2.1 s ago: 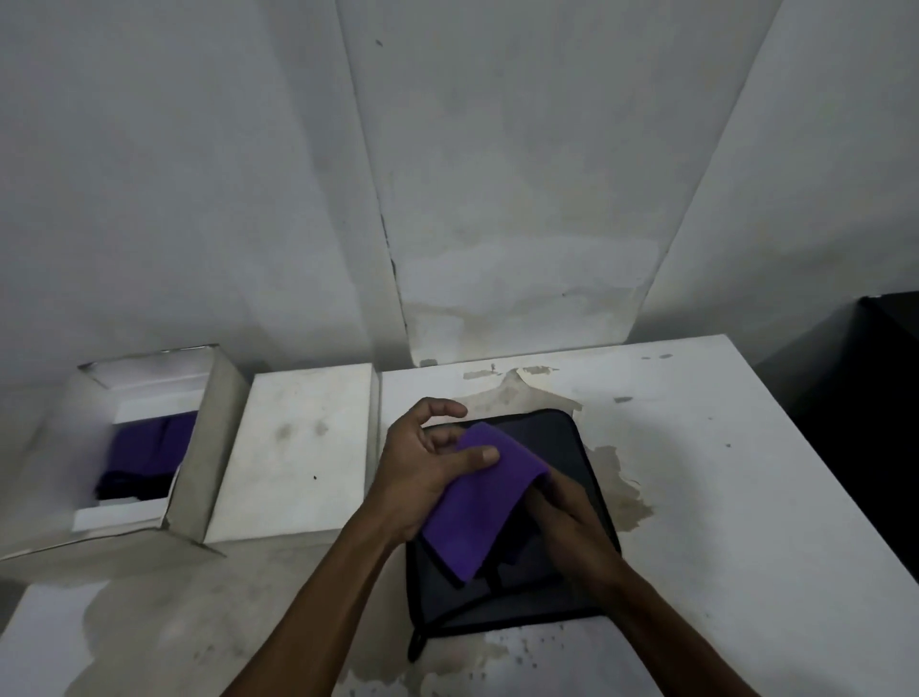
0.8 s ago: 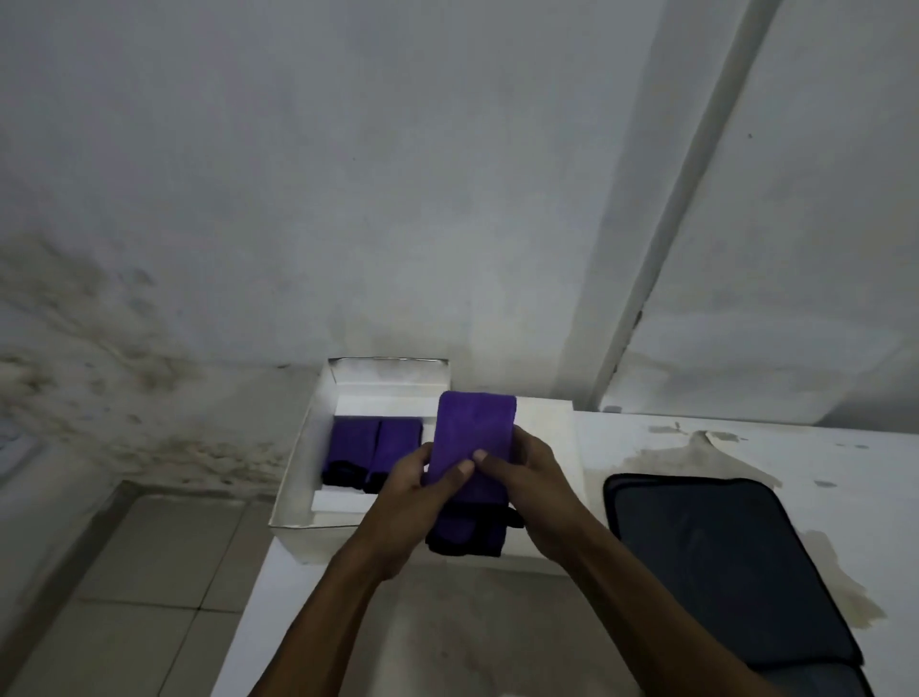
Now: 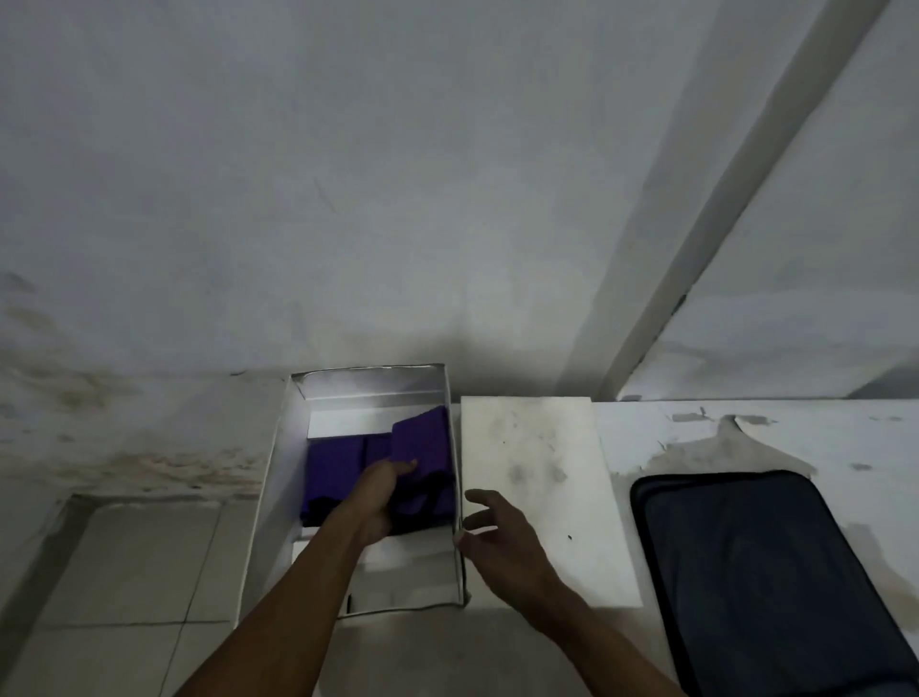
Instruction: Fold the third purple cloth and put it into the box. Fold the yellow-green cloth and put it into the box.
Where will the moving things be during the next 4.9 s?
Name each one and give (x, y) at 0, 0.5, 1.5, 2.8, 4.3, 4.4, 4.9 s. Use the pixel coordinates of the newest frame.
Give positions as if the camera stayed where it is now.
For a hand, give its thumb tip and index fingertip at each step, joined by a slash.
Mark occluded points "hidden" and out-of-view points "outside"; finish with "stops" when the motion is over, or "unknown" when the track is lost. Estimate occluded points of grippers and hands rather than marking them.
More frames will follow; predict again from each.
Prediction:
purple cloth: (425, 463) (427, 470) (421, 482) stops
yellow-green cloth with grey back: (768, 578) (768, 578) (768, 578) (768, 578) (755, 590) (764, 600) (759, 616)
left hand: (421, 467)/(428, 468) (424, 478)/(417, 483) (448, 489)/(429, 441) (700, 576)/(709, 566) (699, 517)/(709, 512) (709, 533)/(722, 527) outside/(759, 693)
right hand: (457, 532)/(461, 492) (447, 524)/(455, 482) (450, 521)/(457, 487) (777, 632)/(766, 612) (860, 501)/(853, 488) (879, 522)/(866, 500) outside

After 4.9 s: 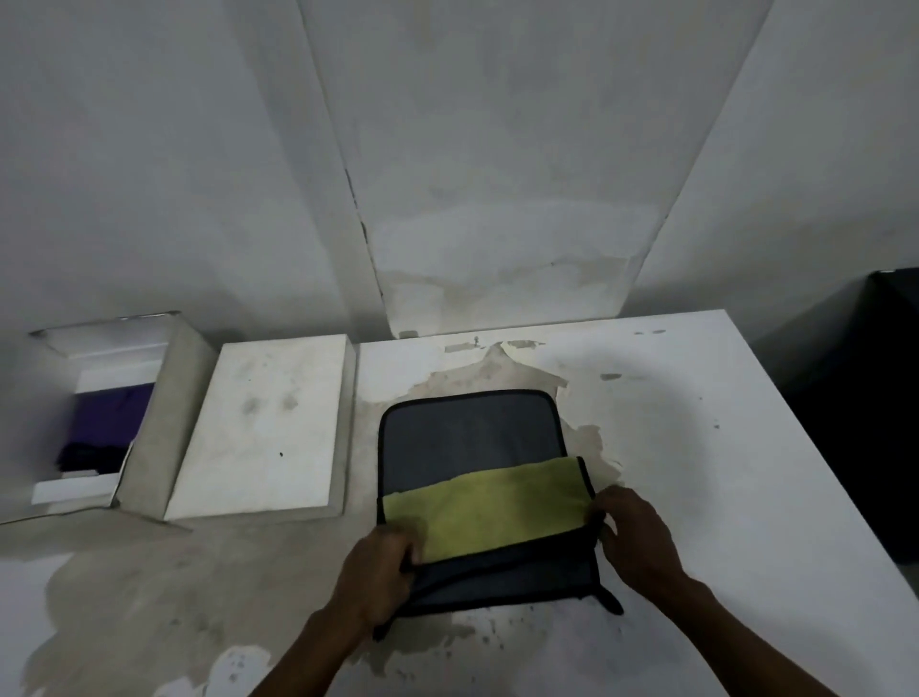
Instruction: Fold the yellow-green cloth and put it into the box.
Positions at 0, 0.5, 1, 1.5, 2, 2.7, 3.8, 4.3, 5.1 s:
yellow-green cloth with grey back: (488, 513) (486, 523) (489, 523) (487, 516) (485, 516) (479, 512) (443, 488) (249, 489) (22, 449)
left hand: (402, 572)/(412, 566) (403, 557)/(405, 550) (384, 511)/(388, 505) (379, 500)/(380, 497) (389, 520)/(388, 514) (453, 484)/(436, 494) (384, 451)/(385, 446) (146, 476)/(190, 459) outside
right hand: (604, 534)/(590, 521) (599, 530)/(593, 516) (574, 467)/(575, 466) (572, 469)/(575, 464) (570, 493)/(582, 492) (490, 484)/(505, 489) (441, 445)/(423, 454) (271, 428)/(249, 440) outside/(17, 406)

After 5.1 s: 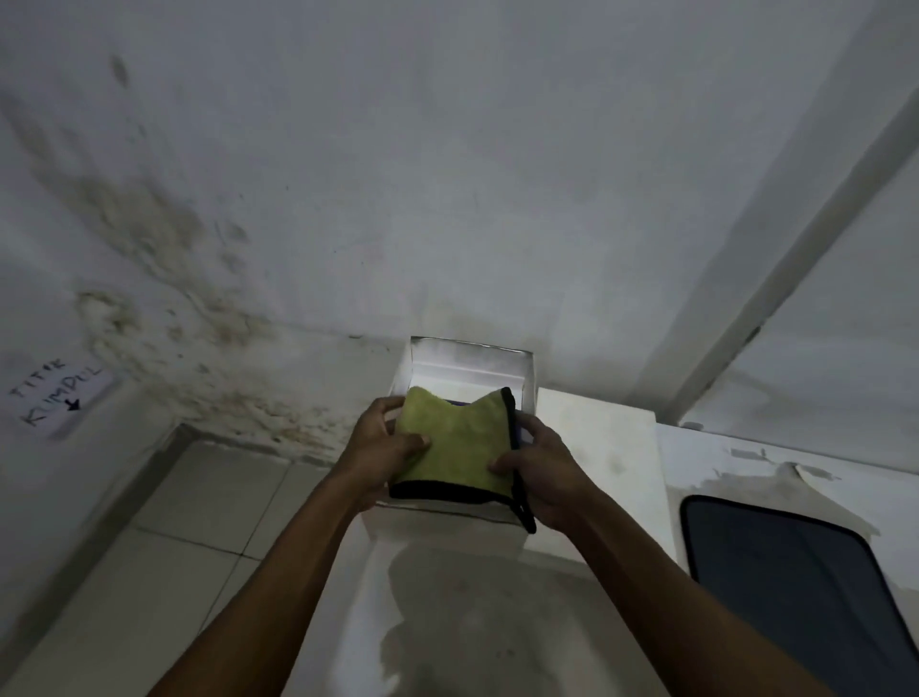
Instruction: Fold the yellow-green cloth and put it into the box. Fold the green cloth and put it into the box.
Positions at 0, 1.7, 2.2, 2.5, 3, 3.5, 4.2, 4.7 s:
yellow-green cloth with grey back: (457, 447) (438, 477) (419, 475) stops
green cloth with grey back: (790, 601) (790, 601) (790, 601) (790, 601) (790, 601) (833, 626) (834, 627) (873, 667)
left hand: (427, 440)/(410, 401) (437, 465)/(433, 459) (569, 493)/(577, 485) (698, 551)/(704, 548) (757, 573)/(760, 566) (729, 530)/(712, 496) (717, 512)/(714, 506) (749, 630)/(776, 625)
right hand: (491, 473)/(494, 416) (471, 476)/(460, 467) (603, 537)/(588, 523) (749, 596)/(734, 584) (879, 637)/(869, 628) (871, 558)/(864, 529) (869, 552)/(869, 549) outside

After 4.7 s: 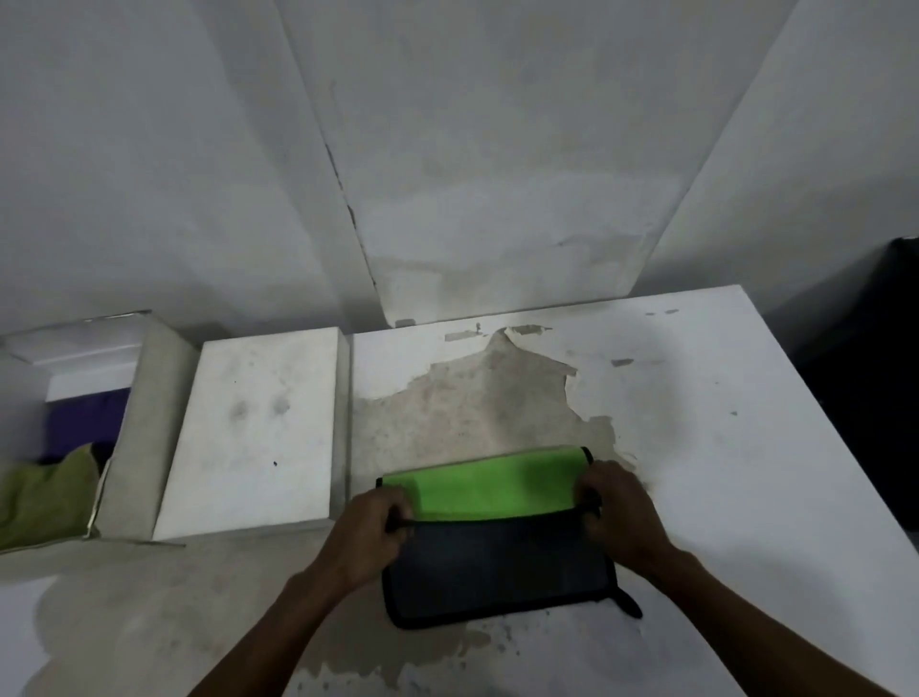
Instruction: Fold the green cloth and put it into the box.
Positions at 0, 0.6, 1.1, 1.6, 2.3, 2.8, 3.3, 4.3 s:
green cloth with grey back: (494, 529) (499, 549) (497, 551) (487, 551) (499, 540) (494, 519) (498, 534) (493, 535)
left hand: (400, 532)/(409, 523) (413, 636)/(419, 623) (444, 582)/(436, 589) (457, 601)/(422, 504) (396, 507)/(401, 500) (374, 511)/(384, 500) (385, 577)/(391, 573) (453, 552)/(450, 495)
right hand: (599, 516)/(587, 507) (635, 615)/(611, 601) (573, 561)/(560, 544) (527, 551)/(559, 478) (590, 496)/(591, 490) (609, 503)/(599, 488) (613, 561)/(609, 537) (526, 532)/(532, 483)

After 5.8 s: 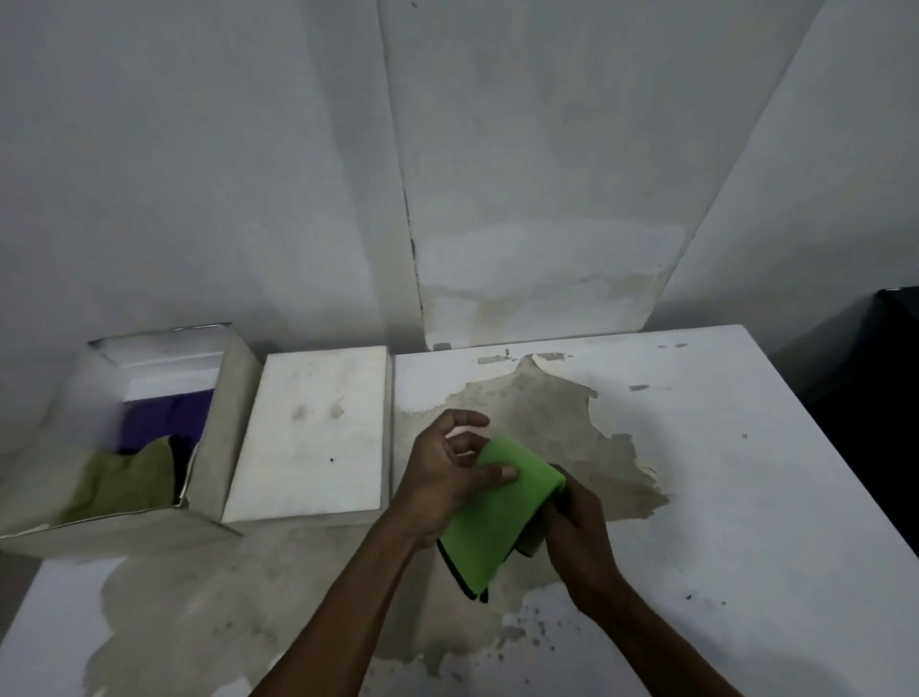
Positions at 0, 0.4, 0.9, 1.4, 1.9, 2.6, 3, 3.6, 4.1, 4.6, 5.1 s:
green cloth with grey back: (498, 514) (395, 511) (256, 522) (115, 474) (129, 427) (127, 431) (132, 426) (115, 429) stops
left hand: (516, 476)/(491, 426) (399, 457)/(373, 415) (233, 520)/(254, 496) (81, 467)/(114, 457) (47, 443)/(32, 417) (42, 433)/(50, 422) (44, 434)/(50, 423) (47, 433)/(53, 423) (46, 434)/(53, 428) (50, 425)/(53, 407) (270, 467)/(268, 429)
right hand: (535, 483)/(516, 471) (433, 474)/(402, 465) (289, 465)/(262, 473) (105, 495)/(138, 456) (129, 439)/(146, 414) (126, 447)/(149, 426) (124, 444)/(150, 428) (95, 460)/(99, 412) (99, 462)/(113, 421) (190, 420)/(180, 400) (345, 470)/(375, 437)

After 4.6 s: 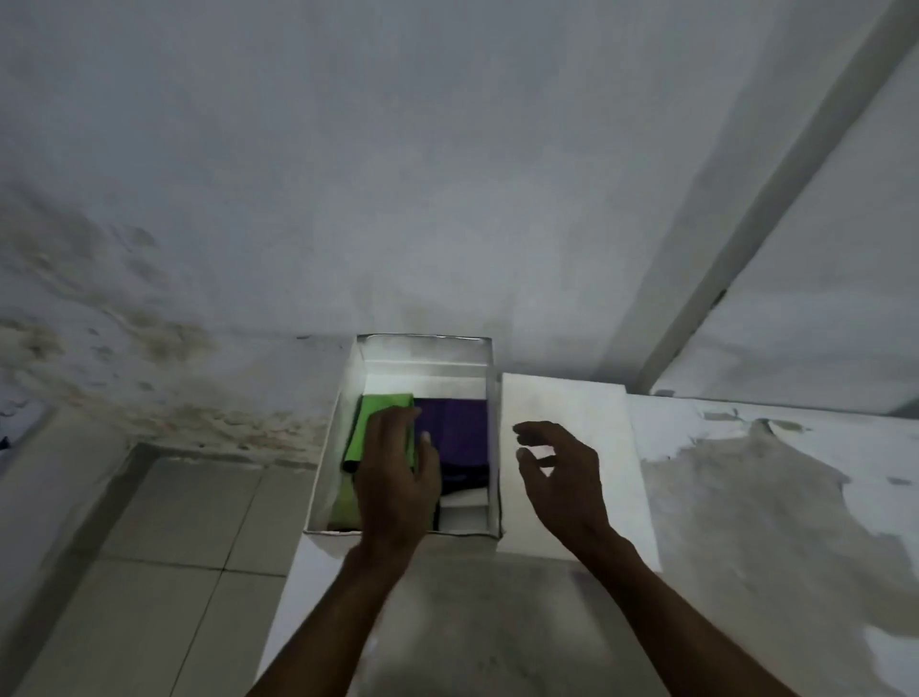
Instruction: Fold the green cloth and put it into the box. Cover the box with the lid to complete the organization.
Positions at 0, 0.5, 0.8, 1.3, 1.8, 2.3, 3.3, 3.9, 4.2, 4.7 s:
white box lid: (574, 467) (574, 467) (574, 469) (605, 482) (645, 438) (519, 410) (412, 411) (416, 423) (416, 436) (418, 440)
left hand: (421, 434)/(418, 415) (580, 510)/(570, 467) (562, 509)/(530, 477) (568, 472)/(527, 483) (616, 446)/(582, 410) (475, 425)/(457, 391) (342, 426)/(336, 404) (343, 432)/(344, 442) (343, 428)/(312, 486) (345, 393)/(334, 426)
right hand: (523, 449)/(516, 427) (646, 527)/(664, 494) (646, 543)/(661, 518) (677, 501)/(668, 524) (711, 467)/(677, 493) (602, 429)/(579, 427) (478, 431)/(482, 432) (474, 438)/(484, 453) (485, 435)/(501, 465) (493, 391)/(509, 425)

